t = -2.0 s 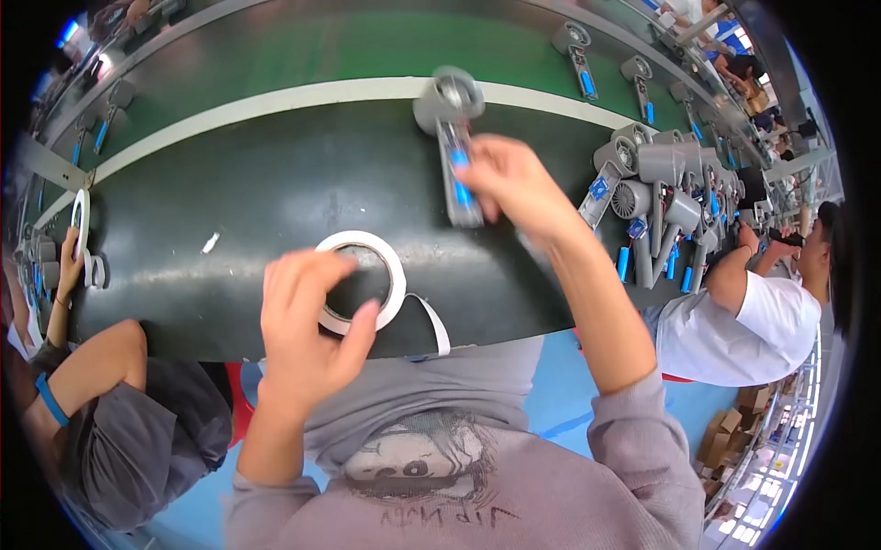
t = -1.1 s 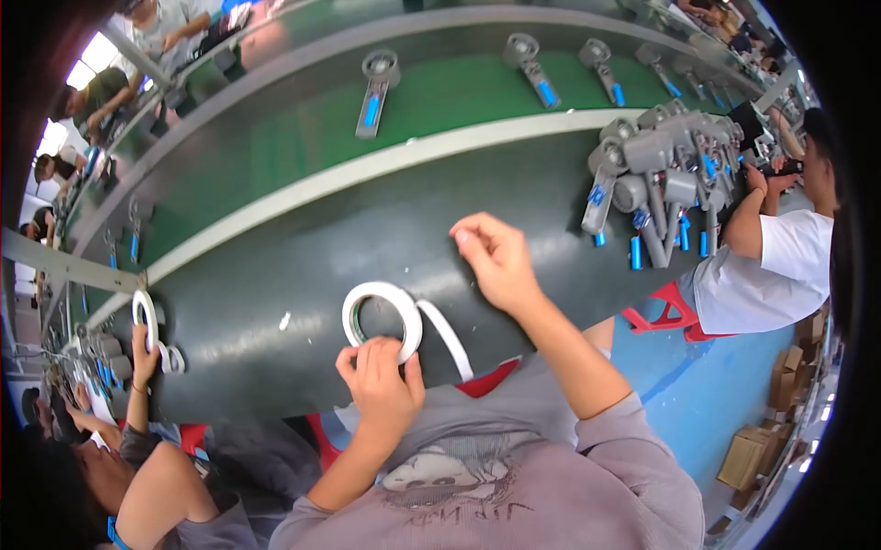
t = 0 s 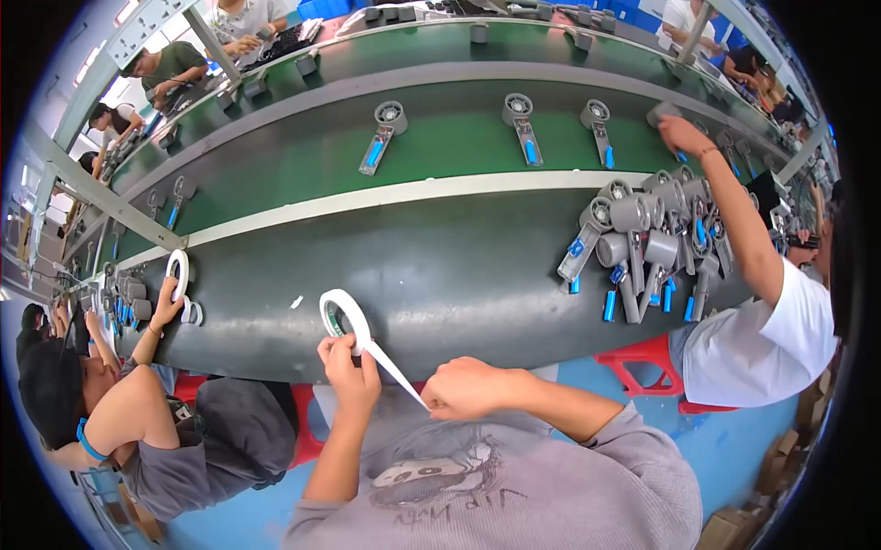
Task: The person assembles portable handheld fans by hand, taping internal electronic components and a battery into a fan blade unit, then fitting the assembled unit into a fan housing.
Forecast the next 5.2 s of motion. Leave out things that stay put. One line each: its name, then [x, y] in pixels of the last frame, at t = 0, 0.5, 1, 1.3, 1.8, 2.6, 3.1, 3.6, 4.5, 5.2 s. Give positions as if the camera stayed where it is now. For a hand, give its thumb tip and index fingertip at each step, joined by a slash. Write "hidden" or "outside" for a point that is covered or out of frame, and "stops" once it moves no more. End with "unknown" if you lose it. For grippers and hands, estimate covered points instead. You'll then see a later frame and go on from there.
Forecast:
white tape roll: [346, 322] [366, 327] [375, 339] [378, 339] [391, 327] [388, 327] [388, 327] [386, 327] [444, 361] [418, 355]
gray handheld fan with blue battery: [522, 128] [522, 128] [522, 128] [485, 129] [476, 254] [494, 281] [500, 295] [488, 292] [494, 291] [498, 295]
left hand: [360, 349]/[355, 336] [390, 353]/[381, 347] [402, 368]/[392, 358] [406, 366]/[395, 359] [417, 356]/[408, 348] [488, 302]/[483, 306] [492, 298]/[490, 315] [401, 352]/[403, 335] [450, 399]/[455, 388] [501, 283]/[491, 240]
right hand: [441, 413]/[444, 410] [570, 148]/[576, 142] [518, 128]/[547, 126] [501, 162]/[516, 144] [496, 297]/[519, 297] [494, 301]/[495, 316] [496, 343]/[490, 304] [492, 346]/[486, 302] [499, 334]/[505, 286] [525, 345]/[511, 313]

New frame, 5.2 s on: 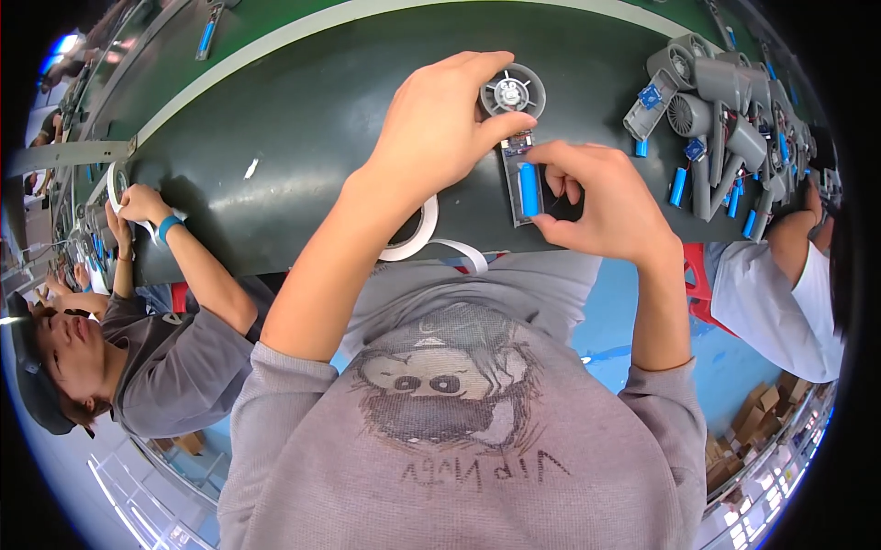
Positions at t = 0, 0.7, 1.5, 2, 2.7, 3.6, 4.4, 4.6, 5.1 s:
white tape roll: [401, 223] [401, 223] [374, 194] [374, 188] [389, 182] [389, 182] [455, 187] [449, 193] [399, 185]
gray handheld fan with blue battery: [518, 142] [506, 81] [256, 1] stops
gray handheld fan with blue battery: outside outside outside [535, 35] [542, 105] [541, 117] [547, 139] stops
left hand: [521, 121]/[506, 59] [486, 98]/[457, 24] [406, 237]/[392, 227] [404, 229]/[390, 222] [531, 175]/[526, 175] [456, 206]/[441, 188] [466, 244]/[468, 225] [479, 246]/[480, 226] [467, 143]/[438, 89]
right hand: [550, 217]/[534, 167] [487, 170]/[493, 127] outside [534, 81]/[560, 63] [542, 173]/[550, 164] [522, 223]/[517, 155] [523, 226]/[513, 158] [519, 210]/[522, 147] [562, 199]/[550, 139]

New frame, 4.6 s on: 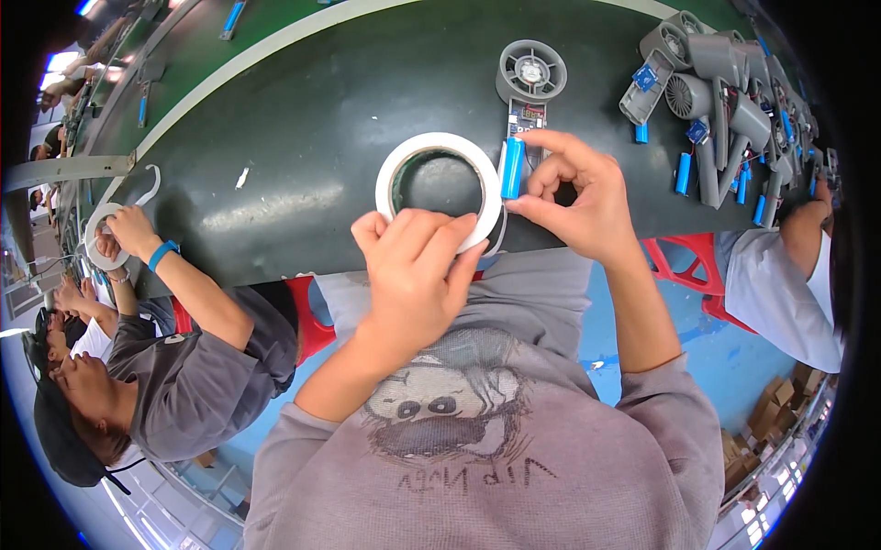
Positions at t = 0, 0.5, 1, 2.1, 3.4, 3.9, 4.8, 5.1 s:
white tape roll: [438, 192] [382, 185] [382, 185] [382, 185] [348, 181] [348, 187] [361, 192] [361, 192]
gray handheld fan with blue battery: [527, 118] [522, 119] [522, 116] outside outside stops
gray handheld fan with blue battery: outside outside outside outside outside outside [549, 94] [543, 90]
left hand: [475, 248]/[474, 227] [455, 139]/[421, 87] [547, 102]/[527, 52] [410, 238]/[404, 209] [392, 212]/[380, 201] [393, 220]/[382, 208] [440, 219]/[439, 188] [525, 164]/[519, 157]
right hand: [516, 208]/[514, 141] [560, 192]/[543, 131] [547, 212]/[534, 157] outside [498, 285]/[505, 262] outside [549, 155]/[568, 112] [531, 181]/[536, 145]

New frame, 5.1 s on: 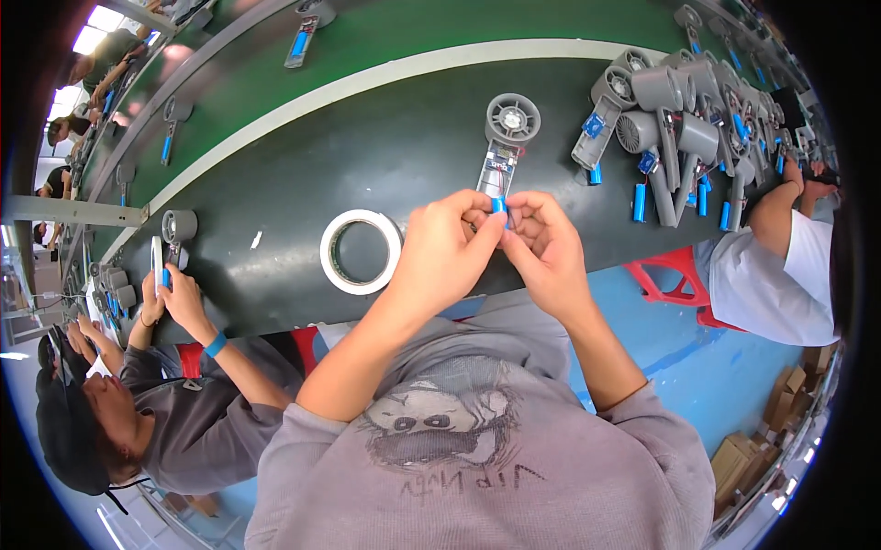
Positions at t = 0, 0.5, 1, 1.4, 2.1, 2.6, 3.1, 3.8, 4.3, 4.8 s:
white tape roll: [361, 252] [361, 252] [361, 252] [383, 247] [430, 254] [415, 262] stops
gray handheld fan with blue battery: [502, 154] [509, 165] [504, 177] [505, 177] [508, 176] [509, 180] [516, 186] [515, 196] [504, 187] [424, 1]
left hand: [495, 217]/[491, 211] [499, 209]/[489, 236] [478, 234]/[468, 245] [398, 295]/[393, 277] [455, 305]/[456, 285] [458, 200]/[441, 154] [519, 178]/[521, 121] [521, 172]/[517, 130] [509, 165]/[499, 112] [424, 309]/[419, 282]
right hand: [502, 231]/[503, 199] [513, 250]/[512, 222] [501, 268]/[483, 205] [500, 269]/[479, 201] [501, 263]/[488, 199] [530, 267]/[511, 201] [544, 267]/[523, 218] [531, 238]/[541, 201] [515, 218]/[520, 210] [421, 17]/[435, 30]

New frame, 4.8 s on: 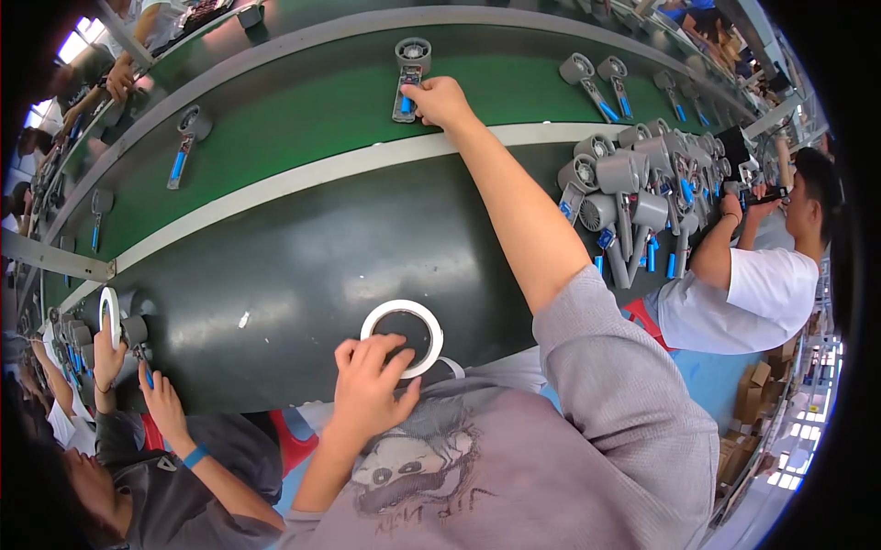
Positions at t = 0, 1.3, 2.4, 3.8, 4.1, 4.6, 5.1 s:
white tape roll: [401, 338] [350, 319] [361, 331] [363, 328] [363, 328] [363, 328] [384, 327]
gray handheld fan with blue battery: [409, 78] hidden [221, 169] stops
gray handheld fan with blue battery: [617, 85] [617, 85] [587, 75] [478, 251] [484, 255] [479, 258] [480, 262]
left hand: [413, 380]/[409, 357] [377, 342]/[370, 331] [373, 374]/[375, 359] [478, 310]/[476, 309] [478, 290]/[476, 306] [479, 306]/[470, 325] [398, 373]/[398, 353]
right hand: [401, 92]/[412, 106] [457, 367]/[455, 355] [561, 74]/[580, 73] [481, 264]/[478, 284] [498, 281]/[494, 265] [487, 334]/[470, 283] [481, 343]/[464, 289]

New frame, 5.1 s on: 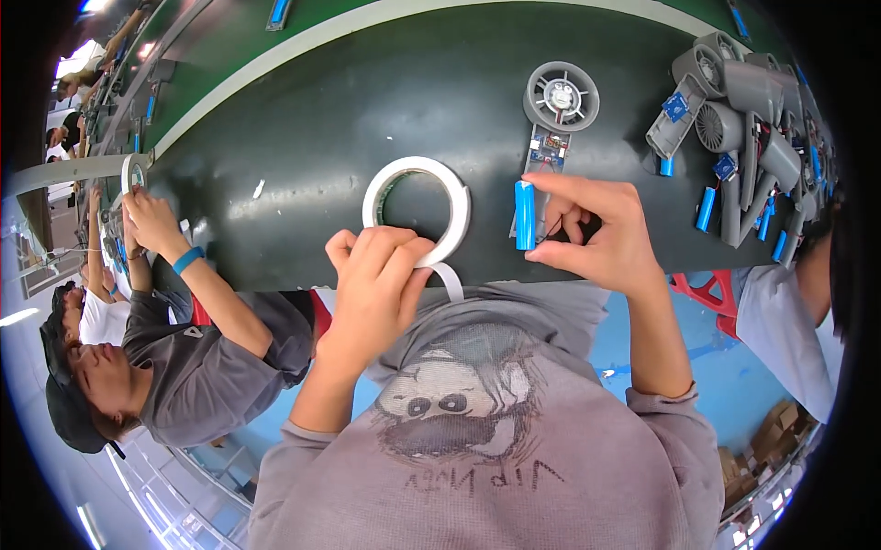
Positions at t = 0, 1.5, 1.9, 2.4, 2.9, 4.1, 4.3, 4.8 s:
gray handheld fan with blue battery: [551, 144] [550, 164] [562, 167] [562, 162] [577, 158] outside stops
left hand: [423, 270]/[425, 246] [520, 159]/[482, 95] [576, 141]/[555, 70] [579, 145]/[563, 75] [579, 146]/[552, 72] [348, 321]/[341, 316] [361, 332]/[368, 333] [322, 293]/[332, 286]
right hand: [534, 258]/[524, 178] [574, 244]/[564, 166] [584, 249]/[575, 188] [589, 243]/[574, 185] [577, 219]/[589, 174] [537, 160]/[537, 115] [520, 169]/[518, 126] [500, 183]/[493, 147]

